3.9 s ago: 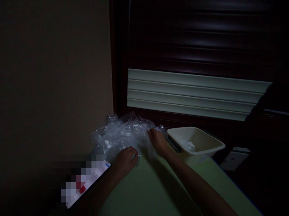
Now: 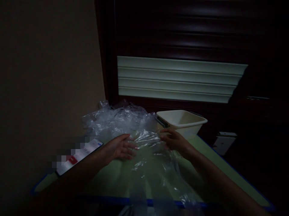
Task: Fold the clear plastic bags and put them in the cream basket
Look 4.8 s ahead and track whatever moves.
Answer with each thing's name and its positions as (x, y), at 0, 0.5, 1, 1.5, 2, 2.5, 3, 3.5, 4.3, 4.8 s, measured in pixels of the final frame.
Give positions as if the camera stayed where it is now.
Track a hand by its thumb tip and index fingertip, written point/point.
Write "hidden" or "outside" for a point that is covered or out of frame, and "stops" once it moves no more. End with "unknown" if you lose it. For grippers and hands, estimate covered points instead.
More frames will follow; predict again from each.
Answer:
clear plastic bag: (156, 168) (150, 168) (155, 163) (149, 157) (146, 159) (141, 165) (145, 166) (147, 167) (151, 161) (152, 157)
left hand: (133, 135)/(134, 141) (134, 163)/(138, 154) (132, 156)/(136, 152) (132, 149)/(127, 135) unknown
right hand: (159, 136)/(160, 133) (156, 141)/(155, 133) (164, 129)/(161, 129) (156, 126)/(157, 128) (154, 131)/(152, 126) (141, 155)/(138, 144) (150, 158)/(149, 146) (161, 147)/(156, 139) (149, 146)/(147, 136) unknown

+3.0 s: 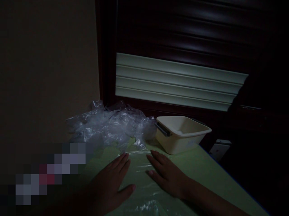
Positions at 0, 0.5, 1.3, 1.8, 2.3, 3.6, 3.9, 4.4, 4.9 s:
clear plastic bag: (142, 183) (145, 185) (149, 177) (151, 173) (150, 172) (148, 172) (145, 173) (146, 176) (147, 180)
left hand: (130, 186)/(131, 162) (127, 178)/(129, 158) (130, 179)/(134, 177) (132, 176)/(134, 183) (136, 203)/(141, 196) (136, 188)/(138, 188) (141, 209)/(143, 199) (142, 205)/(135, 207) (141, 199)/(134, 204)
right hand: (148, 173)/(147, 156) (162, 161)/(156, 149) (147, 157)/(145, 145) unknown

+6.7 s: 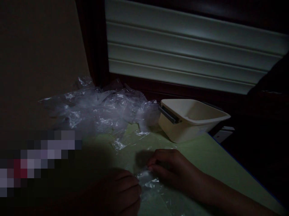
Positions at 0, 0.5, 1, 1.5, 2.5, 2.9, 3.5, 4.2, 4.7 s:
clear plastic bag: (147, 174) (146, 175) (146, 175) (147, 175) (147, 177) (144, 177) (147, 176) (151, 167) (152, 166)
left hand: (143, 200)/(139, 202) (144, 202)/(141, 206) (139, 203)/(141, 206) (144, 205)/(141, 202) (145, 209)/(136, 206) (141, 206)/(127, 210) (134, 185)/(128, 192) (139, 200)/(141, 196) unknown
right hand: (150, 167)/(148, 173) (142, 165)/(138, 160) (146, 161)/(147, 160) (146, 161)/(150, 157) (152, 167)/(148, 170) (152, 176)/(140, 176) (164, 177)/(157, 184) outside (157, 209)/outside

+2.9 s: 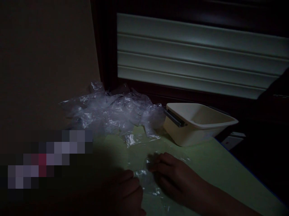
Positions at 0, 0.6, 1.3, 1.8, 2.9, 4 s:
clear plastic bag: (150, 177) (153, 175) (156, 167) (158, 166) (153, 173) (151, 172)
left hand: (147, 204)/(134, 206) (140, 183)/(135, 189) (145, 198)/(148, 195) unknown
right hand: (157, 176)/(146, 175) (170, 176)/(163, 183) outside/(152, 215) (163, 206)/outside (157, 167)/(150, 159) (154, 173)/(149, 177)

